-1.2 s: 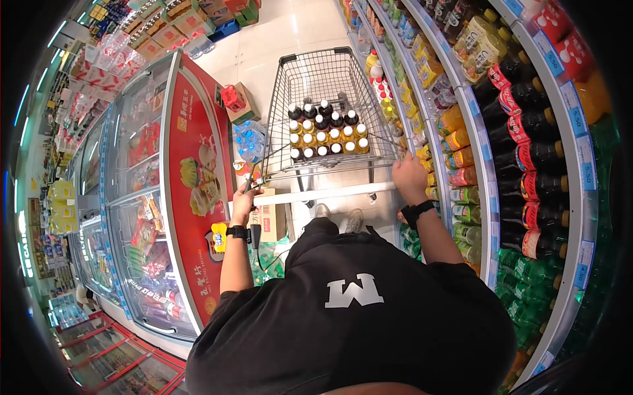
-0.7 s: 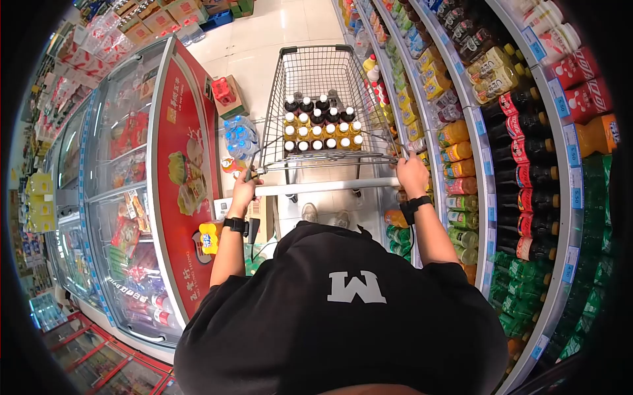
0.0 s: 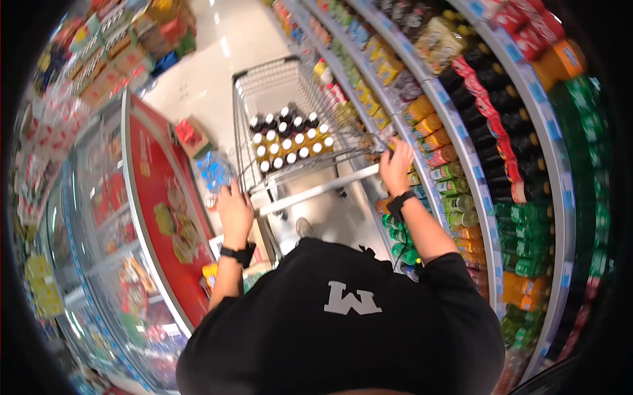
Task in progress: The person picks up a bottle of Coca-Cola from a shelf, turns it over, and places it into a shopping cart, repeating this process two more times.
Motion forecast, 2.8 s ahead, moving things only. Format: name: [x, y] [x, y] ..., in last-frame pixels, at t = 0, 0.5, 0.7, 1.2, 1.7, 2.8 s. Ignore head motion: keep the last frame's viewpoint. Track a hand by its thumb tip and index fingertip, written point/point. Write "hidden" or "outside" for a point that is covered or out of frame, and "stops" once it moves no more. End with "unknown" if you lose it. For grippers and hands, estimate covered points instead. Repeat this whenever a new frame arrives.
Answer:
metal shopping cart: [292, 128] [364, 178] stops
Coca-Cola bottle with white cap: hidden [594, 280] [594, 280] [594, 280] [601, 277] [592, 300]
left hand: [243, 195]/[234, 180] [366, 194]/[364, 191] [423, 213]/[421, 209] [559, 281]/[566, 277] unknown
right hand: [388, 152]/[393, 139] [442, 230]/[441, 226] [469, 257]/[469, 253] [561, 314]/[567, 310] [595, 286]/[596, 282] unknown

